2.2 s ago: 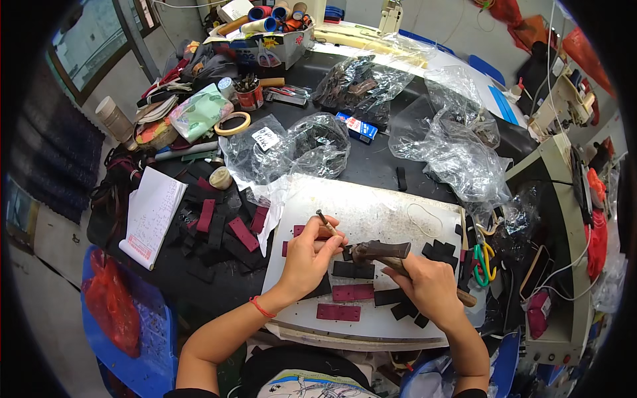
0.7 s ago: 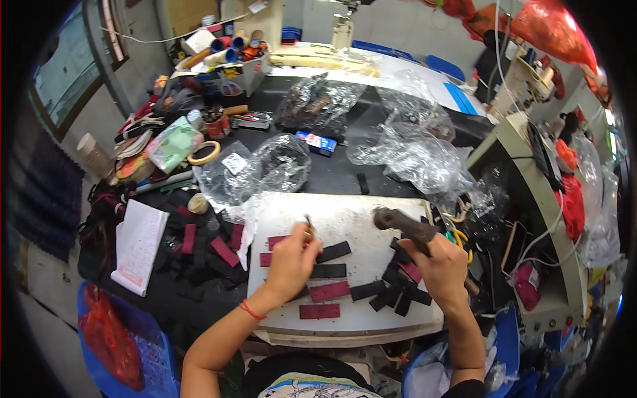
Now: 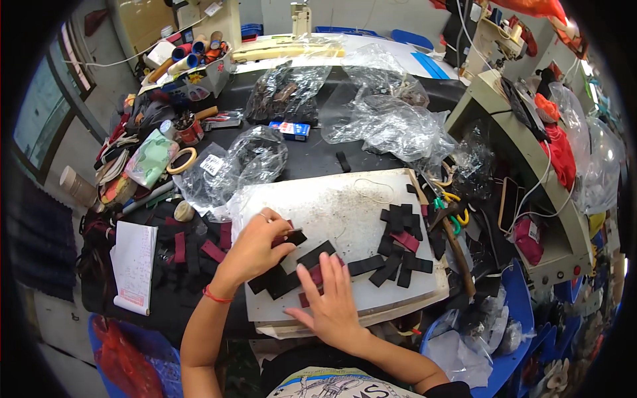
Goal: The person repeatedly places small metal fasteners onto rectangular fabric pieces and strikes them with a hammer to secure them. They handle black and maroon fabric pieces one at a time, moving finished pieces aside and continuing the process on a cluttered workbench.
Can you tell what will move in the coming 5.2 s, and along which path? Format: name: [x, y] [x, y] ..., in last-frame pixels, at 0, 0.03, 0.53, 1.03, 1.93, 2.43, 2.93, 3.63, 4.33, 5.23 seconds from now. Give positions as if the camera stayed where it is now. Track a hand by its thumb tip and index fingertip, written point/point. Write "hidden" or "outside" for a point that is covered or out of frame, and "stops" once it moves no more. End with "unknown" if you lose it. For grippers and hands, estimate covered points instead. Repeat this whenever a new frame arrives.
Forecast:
hammer with wooden handle: [453, 242] [453, 242] [453, 242] [453, 242] [453, 242] [450, 244] [475, 256] [459, 251] stops
thin metal punch: [289, 234] [282, 234] [192, 236] [193, 235] [316, 208] [378, 194] hidden hidden [317, 199] [373, 178]
maroon fabric piece: [286, 226] [279, 231] [254, 209] [223, 228] hidden hidden hidden hidden hidden hidden
maroon fabric piece: hidden hidden hidden hidden [426, 211] [426, 211] [426, 211] [421, 214] [357, 213] [356, 210]
narrow black fabric strip: [411, 189] [411, 189] [411, 189] [411, 189] [411, 189] [411, 189] [372, 175] [357, 166] stops
left hand: [295, 246]/[291, 229] [288, 244]/[284, 226] [190, 236]/[189, 229] [196, 231]/[194, 223] [364, 237]/[371, 224] [379, 202]/[381, 189] [372, 184]/[374, 172] [367, 233]/[368, 215] [322, 213]/[320, 194] [386, 194]/[379, 183]
right hand: [291, 313]/[302, 269] [289, 310]/[301, 264] [200, 290]/[197, 241] [211, 281]/[216, 236] [331, 266]/[370, 234] [438, 240]/[450, 234] [437, 244]/[456, 228] [413, 224]/[424, 214] [354, 235]/[367, 216] [434, 193]/[435, 188]

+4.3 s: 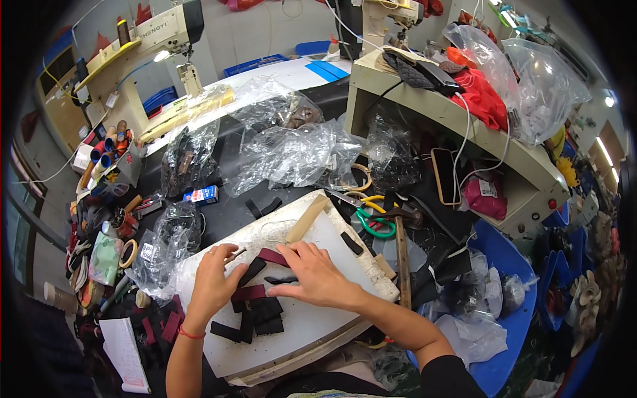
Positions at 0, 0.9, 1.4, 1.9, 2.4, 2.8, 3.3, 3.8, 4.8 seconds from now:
hammer with wooden handle: [402, 251] [402, 251] [402, 251] [402, 251] [402, 251] [402, 251] [402, 251] [412, 242] [430, 226]
thin metal punch: [235, 255] [283, 214] [248, 329] [232, 316] [206, 312] [227, 324] [206, 300] [249, 277] [203, 295]
black fabric piece: hidden hidden hidden [259, 327] [277, 335] stops
black fabric piece: hidden hidden hidden [198, 311] [208, 315] [233, 332] [228, 334] stops
maroon fabric piece: [249, 293] [249, 293] [249, 293] [249, 293] [249, 293] [249, 293] [233, 278] [270, 303] [270, 303]
black fabric piece: hidden hidden [328, 226] [277, 253] stops
left hand: [244, 266]/[237, 249] [300, 225]/[292, 216] [257, 332]/[245, 321] [236, 325]/[227, 311] [205, 322]/[205, 310] [234, 321]/[225, 313] [212, 309]/[210, 306] [249, 291]/[241, 278] [212, 299]/[208, 291]
right hand: [279, 277]/[288, 254] [356, 202]/[357, 196] [344, 220]/[343, 213] [279, 330]/[273, 321] [286, 290]/[272, 279] [275, 298]/[258, 291] [271, 274]/[261, 268] [272, 283]/[259, 277] [426, 243]/[429, 239]

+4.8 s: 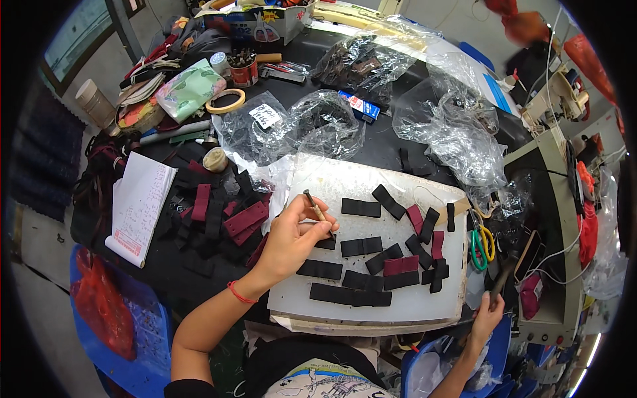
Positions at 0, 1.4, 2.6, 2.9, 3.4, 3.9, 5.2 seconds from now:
hammer with wooden handle: [499, 284] [418, 239] [359, 246] [396, 223] [360, 245] [413, 225] [415, 277]
thin metal punch: [316, 208] [323, 215] [279, 208] [307, 219] [281, 206] [312, 233] [323, 248]
left hand: [325, 220]/[323, 207] [329, 230]/[329, 222] [290, 220]/[288, 208] [301, 234]/[301, 225] [293, 221]/[290, 211] [301, 242]/[303, 232] [331, 261]/[332, 252]
right hand: [489, 293]/[490, 292] [403, 257]/[412, 243] [347, 259]/[370, 256] [380, 243]/[394, 244] [350, 258]/[372, 253] [367, 243]/[383, 234] [401, 290]/[408, 275]

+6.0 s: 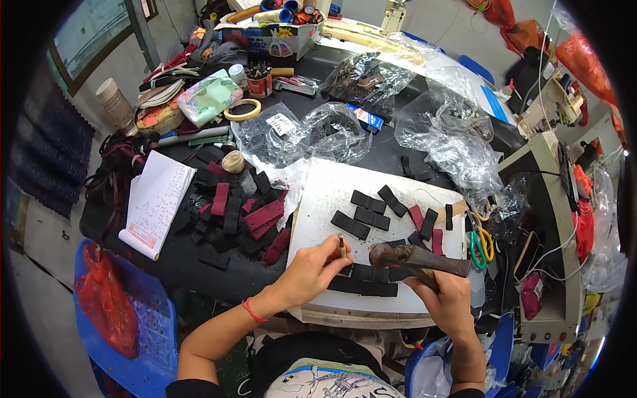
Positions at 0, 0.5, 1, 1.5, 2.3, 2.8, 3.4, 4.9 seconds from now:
hammer with wooden handle: [423, 271] [420, 258] [368, 271] [421, 248] [376, 267] [427, 258] [439, 287] [377, 296]
thin metal punch: [342, 248] [342, 231] [302, 230] [325, 244] [317, 240] [301, 233] [351, 269] [304, 260]
left hand: [345, 260]/[345, 253] [346, 252]/[343, 238] [310, 243]/[311, 226] [321, 255]/[323, 242] [317, 256]/[317, 244] [318, 248]/[317, 239] [355, 280]/[358, 271] [313, 268]/[311, 248]
right hand: [410, 283]/[417, 269] [399, 272]/[412, 265] [358, 280]/[382, 276] [397, 269]/[402, 258] [370, 279]/[387, 270] [408, 271]/[417, 257] [423, 297]/[434, 280] [372, 304]/[391, 299]

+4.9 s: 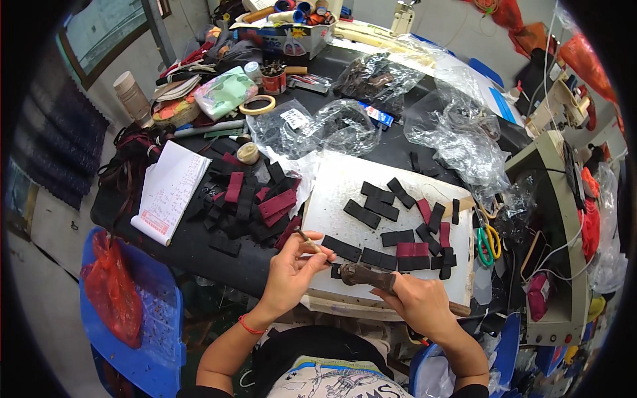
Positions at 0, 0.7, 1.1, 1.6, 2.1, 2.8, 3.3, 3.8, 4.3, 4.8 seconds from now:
hammer with wooden handle: [384, 285] [402, 267] [386, 284] [454, 266] [443, 292] [456, 293] [464, 287] [462, 287] [419, 294] [428, 286]
thin metal punch: [314, 247] [318, 246] [321, 245] [341, 265] [359, 258] [401, 264] [391, 254] [374, 256] [356, 258] [372, 264]
left hand: [322, 255]/[320, 236] [339, 273]/[344, 259] [331, 260]/[328, 249] [338, 275]/[337, 262] [368, 268]/[371, 256] [400, 272]/[404, 264] [399, 264]/[397, 258] [404, 283]/[410, 273] [365, 268]/[368, 255] [375, 274]/[376, 266]
right hand: [379, 293]/[398, 288] [406, 273]/[418, 262] [384, 293]/[396, 286] [411, 282]/[422, 270] [433, 299]/[449, 297] [447, 299]/[456, 290] [448, 293]/[457, 284] [457, 291]/[466, 286] [415, 301]/[426, 295] [424, 297]/[432, 286]

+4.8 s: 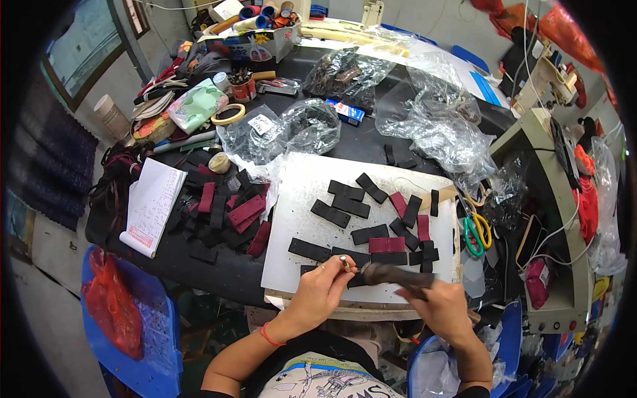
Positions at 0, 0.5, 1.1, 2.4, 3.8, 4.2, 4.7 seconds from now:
hammer with wooden handle: [408, 284] [405, 282] [481, 290] [427, 272] [382, 263] [385, 261] [381, 255]
thin metal punch: [345, 264] [340, 259] [367, 282] [353, 232] [320, 221] [326, 226] [332, 222]
left hand: [349, 274]/[350, 266] [348, 270]/[344, 263] [356, 290]/[363, 278] [362, 244]/[360, 236] [327, 231]/[326, 221] [331, 240]/[331, 229] [331, 236]/[329, 227]
right hand: [404, 295]/[412, 283] [404, 292]/[411, 285] [429, 290]/[433, 281] [413, 280]/[420, 266] [379, 270]/[395, 267] [384, 267]/[401, 262] [384, 263]/[400, 259]

